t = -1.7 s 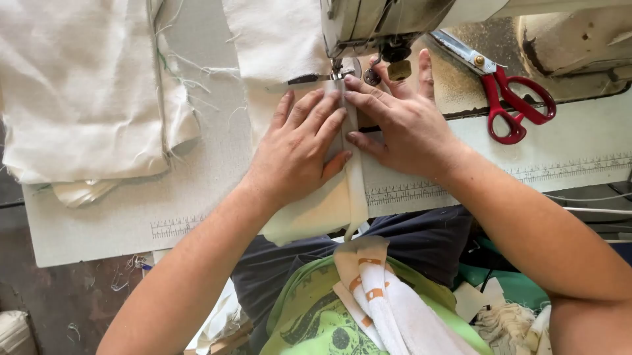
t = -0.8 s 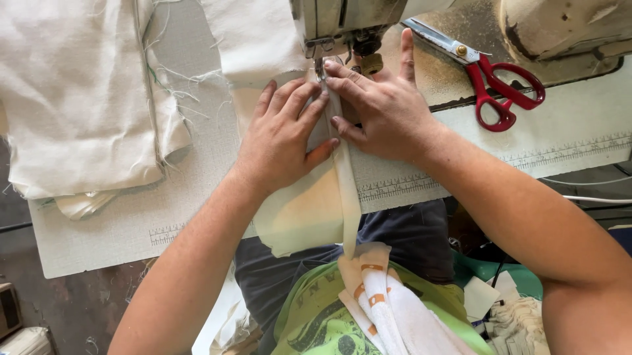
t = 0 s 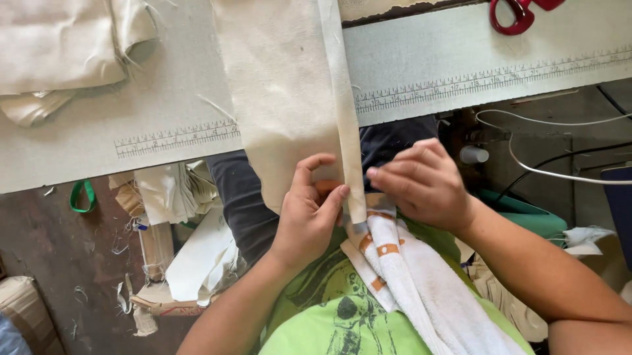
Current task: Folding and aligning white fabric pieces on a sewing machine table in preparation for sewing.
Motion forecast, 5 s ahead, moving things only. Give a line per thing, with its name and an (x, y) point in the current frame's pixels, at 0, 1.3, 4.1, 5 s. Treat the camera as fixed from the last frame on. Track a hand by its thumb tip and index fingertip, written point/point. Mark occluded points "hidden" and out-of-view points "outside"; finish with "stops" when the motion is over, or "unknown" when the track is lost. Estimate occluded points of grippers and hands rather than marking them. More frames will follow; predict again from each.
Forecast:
red-handled scissors: (515, 8) (515, 8) hidden outside
white fabric piece: (291, 89) (278, 22) outside outside
white fabric piece: (54, 39) (54, 39) (78, 10) (289, 118)
left hand: (346, 190)/(335, 161) (340, 110)/(328, 66) (104, 38)/(66, 16) (190, 44)/(175, 5)
right hand: (376, 179)/(369, 178) (362, 162)/(355, 159) unknown

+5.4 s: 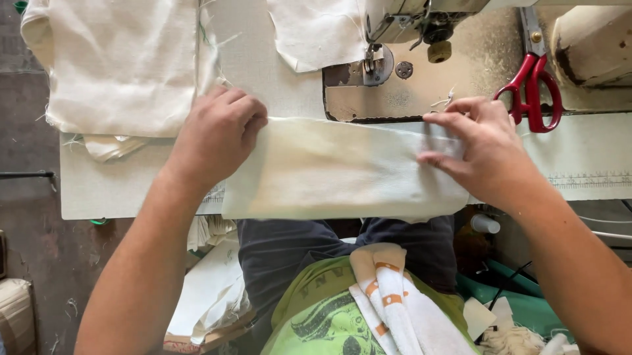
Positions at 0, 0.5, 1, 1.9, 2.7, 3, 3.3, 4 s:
white fabric piece: (341, 170) (356, 176) (359, 179) (348, 172) (307, 186) (336, 182) (331, 177) (334, 142)
left hand: (257, 117)/(259, 119) (259, 124)/(262, 130) (266, 141)/(263, 132) (256, 108)/(263, 106) (308, 138)/(286, 110) (378, 177)/(364, 125) (378, 178)/(371, 124) (381, 139)/(371, 75)
right hand: (424, 158)/(426, 122) (462, 143)/(459, 151) (455, 152)/(460, 146) (461, 151)/(457, 147) (411, 244)/(407, 236) (401, 193)/(399, 184) (369, 159)/(369, 121) (376, 115)/(372, 71)

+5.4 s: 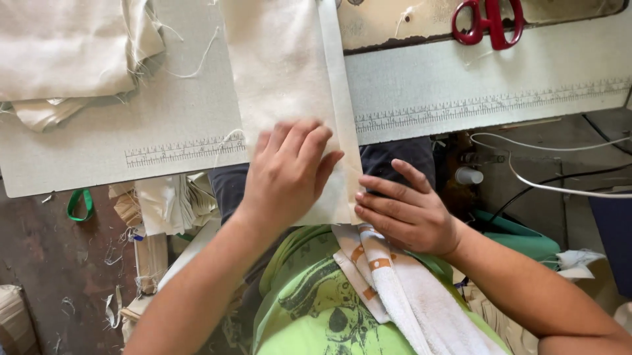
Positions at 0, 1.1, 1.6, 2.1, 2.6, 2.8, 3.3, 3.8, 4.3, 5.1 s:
red-handled scissors: (490, 15) (490, 15) (490, 15) (490, 15) (490, 15) outside outside stops
white fabric piece: (291, 99) (285, 16) outside outside outside stops
white fabric piece: (61, 44) (61, 44) (61, 44) (61, 44) (61, 44) (69, 30) (277, 102) (336, 134) (335, 135) (329, 132)
left hand: (340, 156)/(330, 138) (342, 128)/(324, 66) (334, 85)/(315, 6) (326, 21)/outside unknown
right hand: (363, 217)/(357, 218) (356, 138)/(344, 127) (350, 101)/(336, 81) (345, 50)/(326, 28) (392, 14)/outside (468, 8)/outside (373, 66)/(356, 55) (426, 60)/(419, 51) (424, 77)/(422, 68) (429, 71)/(429, 62)

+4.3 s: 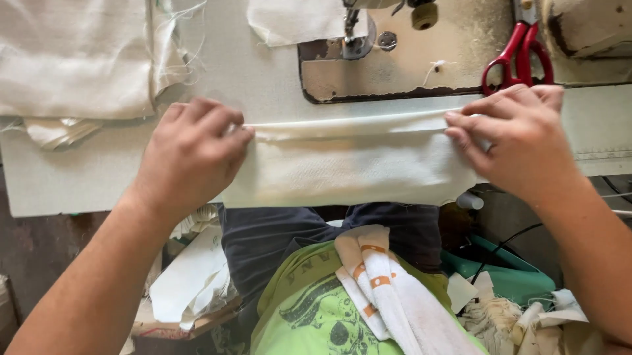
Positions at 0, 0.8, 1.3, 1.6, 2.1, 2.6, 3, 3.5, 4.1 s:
white fabric piece: (346, 161) (339, 159) (337, 168) (317, 163) (327, 158) (314, 120) (313, 122) (310, 129) (315, 147)
left hand: (243, 138)/(248, 136) (239, 103)/(237, 99) (232, 107)/(229, 122) (233, 98)/(224, 92) (369, 148)/(354, 96) (364, 115)/(356, 52) (364, 115)/(353, 51) (367, 121)/(356, 71) (360, 252)/(336, 188)
right hand: (449, 128)/(447, 119) (454, 121)/(454, 112) (457, 147)/(450, 144) (432, 198)/(426, 183) (386, 156)/(384, 138) (355, 93)/(358, 52) (356, 94)/(355, 39) (362, 80)/(367, 21) (377, 263)/(369, 255)

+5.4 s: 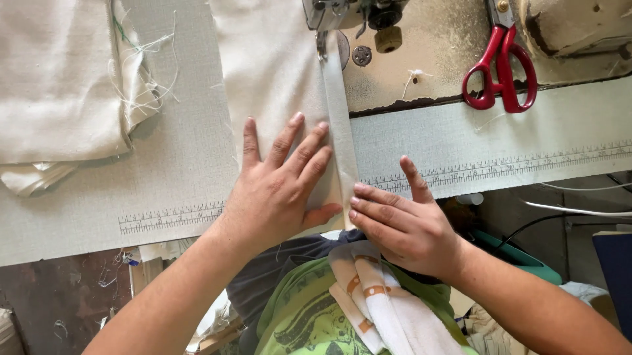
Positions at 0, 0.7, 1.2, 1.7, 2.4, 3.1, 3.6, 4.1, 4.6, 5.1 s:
red-handled scissors: (504, 35) (504, 35) (504, 35) (504, 35) (511, 25) stops
white fabric piece: (284, 104) (279, 47) (273, 12) (281, 6) (258, 26) stops
white fabric piece: (59, 79) (59, 79) (59, 79) (59, 79) (84, 65) (343, 177) (334, 166) (336, 169) (326, 172) (313, 172)
left hand: (345, 209)/(329, 146) (337, 155)/(317, 70) (329, 92)/(304, 4) outside (43, 69)/(52, 79) (222, 161)/(221, 151) (206, 159)/(214, 170) (212, 159)/(211, 159) (200, 139)/(196, 148) (220, 142)/(192, 132)
right hand: (360, 228)/(349, 219) (348, 174)/(339, 153) (345, 117)/(327, 95) (359, 69)/(338, 39) (434, 80)/(454, 36) (433, 139)/(431, 128) (445, 116)/(433, 135) (426, 144)/(436, 140) (424, 134)/(432, 137) (412, 211)/(400, 206)

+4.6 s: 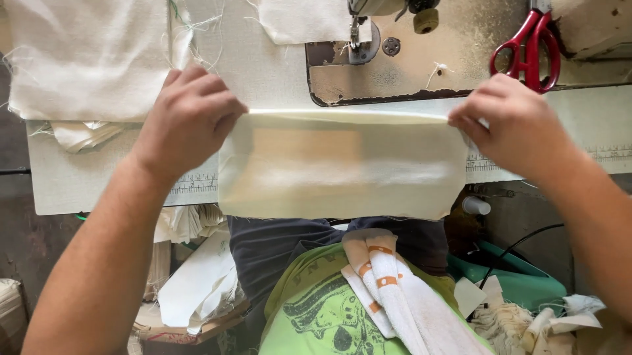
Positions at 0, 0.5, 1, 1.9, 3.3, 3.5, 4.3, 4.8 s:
white fabric piece: (343, 165) (327, 168) (341, 161) (328, 123) (334, 138) (332, 127) (323, 59) (321, 22)
left hand: (244, 108)/(239, 115) (260, 114)/(234, 104) (377, 147)/(373, 101) (369, 107)/(361, 54) (383, 192)/(377, 149) (381, 185)/(373, 140) (369, 167)/(355, 103) (364, 118)/(353, 46)
right hand: (450, 118)/(457, 121) (433, 191)/(424, 184) (399, 152)/(397, 129) (363, 91)/(361, 40) (394, 258)/(383, 250) (392, 245)/(381, 236) (385, 177)/(372, 163) (377, 129)/(367, 112)

